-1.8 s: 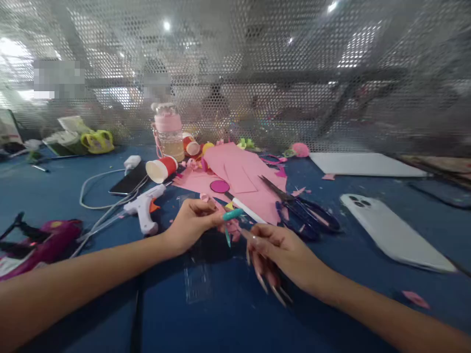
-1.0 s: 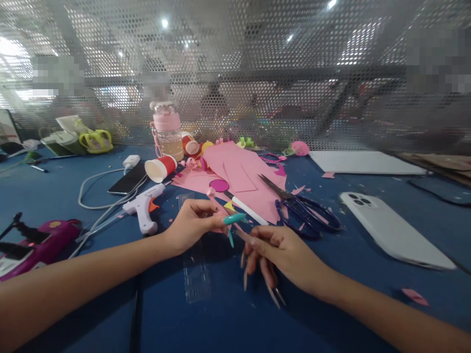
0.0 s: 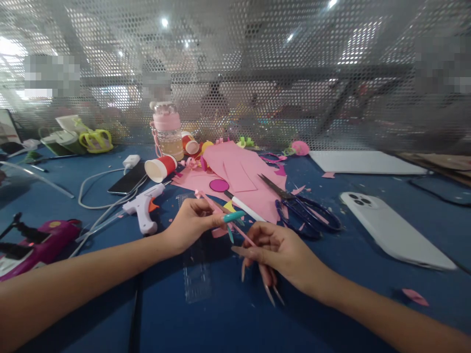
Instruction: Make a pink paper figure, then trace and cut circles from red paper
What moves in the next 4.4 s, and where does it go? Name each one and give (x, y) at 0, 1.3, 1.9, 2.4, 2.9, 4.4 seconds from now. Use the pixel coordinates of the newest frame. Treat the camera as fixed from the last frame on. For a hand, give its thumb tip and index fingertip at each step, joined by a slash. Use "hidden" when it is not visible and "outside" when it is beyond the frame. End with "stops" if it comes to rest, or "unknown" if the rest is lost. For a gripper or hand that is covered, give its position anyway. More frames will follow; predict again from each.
left hand: (237, 218)/(230, 220) (241, 228)/(234, 228) (241, 227)/(232, 227) (239, 227)/(235, 220) (236, 232)/(239, 194) (236, 233)/(237, 199)
right hand: (237, 248)/(246, 247) (236, 245)/(237, 261) (234, 245)/(237, 261) (238, 241)/(235, 262) (240, 238)/(237, 258) (239, 237)/(251, 247)

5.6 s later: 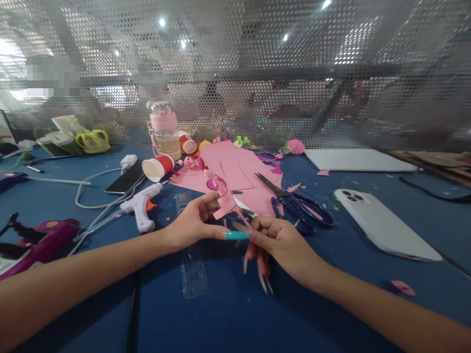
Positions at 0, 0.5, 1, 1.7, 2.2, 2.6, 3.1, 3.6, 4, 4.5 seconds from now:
pink paper spiral on a stick: (224, 200) (226, 203) (224, 199) (215, 197) (215, 195) (222, 195) (219, 198) (216, 196) (223, 200) (224, 200)
left hand: (234, 237)/(232, 198) (233, 235)/(236, 205) (233, 221)/(225, 195) (230, 215)/(214, 192) (228, 211)/(219, 195) (232, 215)/(234, 212) (236, 221)/(234, 206) (233, 216)/(229, 215) (238, 237)/(230, 218) (236, 223)/(231, 217)
right hand: (241, 231)/(250, 240) (240, 227)/(248, 240) (235, 224)/(239, 242) (225, 226)/(230, 247) (228, 228)/(232, 245) (229, 228)/(233, 245) (227, 229)/(230, 249) (229, 229)/(234, 247) (231, 232)/(236, 246) (231, 227)/(234, 246)

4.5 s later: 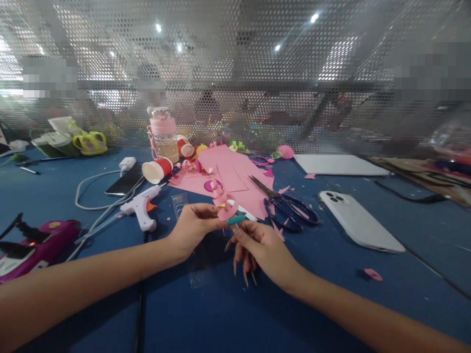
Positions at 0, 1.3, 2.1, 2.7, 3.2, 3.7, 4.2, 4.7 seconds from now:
pink paper spiral on a stick: (223, 200) (228, 197) (231, 198) (224, 196) (226, 197) (222, 201) (224, 196) (216, 190)
left hand: (234, 221)/(229, 215) (233, 219)/(234, 217) (238, 225)/(239, 218) (231, 213)/(231, 213) (231, 210)/(231, 214) (238, 226)/(235, 226) (240, 224)/(237, 227) (234, 212)/(227, 215)
right hand: (230, 224)/(231, 242) (227, 228)/(230, 252) (228, 228)/(231, 253) (225, 230)/(228, 255) (229, 227)/(234, 253) (228, 232)/(234, 253) (230, 229)/(234, 245) (232, 238)/(241, 243)

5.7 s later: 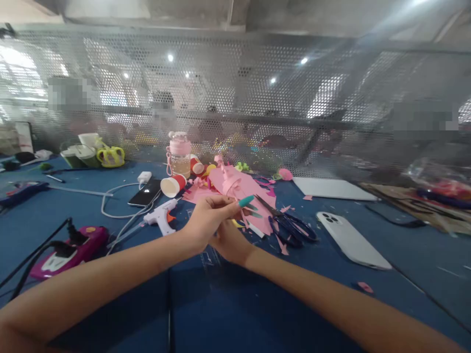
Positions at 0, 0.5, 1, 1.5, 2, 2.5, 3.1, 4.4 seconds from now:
pink paper spiral on a stick: (229, 180) (221, 166) (229, 171) (231, 203) (233, 205) stops
white hot glue gun: (161, 215) (159, 217) (273, 194) (296, 211) (287, 228) (286, 228) (288, 224) (285, 226)
left hand: (249, 204)/(242, 213) (241, 192)/(236, 201) (247, 201)/(244, 204) (242, 220)/(240, 224) (243, 221)/(243, 225) (243, 222)/(241, 224) (242, 227)/(242, 225) (242, 227)/(242, 226)
right hand: (201, 227)/(199, 220) (216, 186)/(184, 193) (261, 199)/(264, 206) (296, 213)/(282, 225) (278, 231)/(270, 243) (277, 231)/(274, 243) (281, 229)/(279, 242) (275, 229)/(269, 236)

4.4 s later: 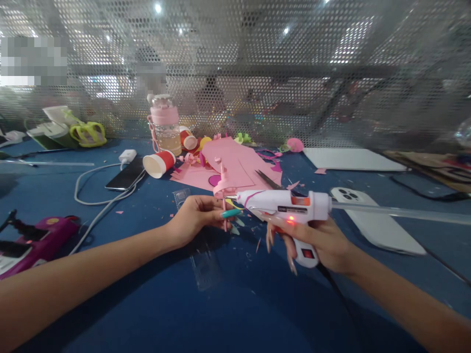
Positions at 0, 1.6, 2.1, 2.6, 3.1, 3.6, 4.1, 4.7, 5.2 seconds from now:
pink paper spiral on a stick: (223, 186) (225, 182) (223, 179) (219, 180) (210, 178) (214, 181) (221, 182) stops
white hot glue gun: (288, 210) (306, 207) (137, 183) (121, 199) (126, 200) stops
left hand: (232, 214)/(232, 212) (231, 212)/(222, 194) (211, 197)/(196, 190) (229, 213)/(216, 201) (226, 207)/(215, 199) (232, 209)/(218, 201) (228, 204)/(214, 194) (223, 204)/(218, 189) (223, 201)/(219, 190)
right hand: (274, 219)/(266, 226) (295, 225)/(276, 232) (123, 204)/(148, 179) (90, 214)/(117, 200) (210, 220)/(220, 231) (217, 222)/(224, 229) (226, 220)/(233, 229) (227, 220)/(233, 232) (224, 221)/(233, 234)

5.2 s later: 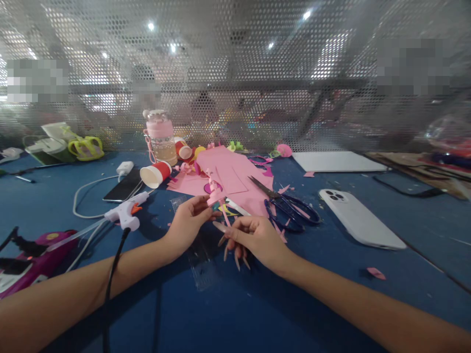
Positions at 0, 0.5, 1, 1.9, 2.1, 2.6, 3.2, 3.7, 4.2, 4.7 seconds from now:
left hand: (218, 209)/(214, 199) (220, 208)/(212, 197) (219, 207)/(212, 196) (220, 208)/(218, 195) (219, 208)/(218, 195) (221, 210)/(218, 191) (223, 214)/(221, 196) (222, 211)/(222, 199) (215, 217)/(213, 215) (212, 217)/(208, 226)
right hand: (219, 227)/(229, 240) (223, 224)/(228, 235) stops

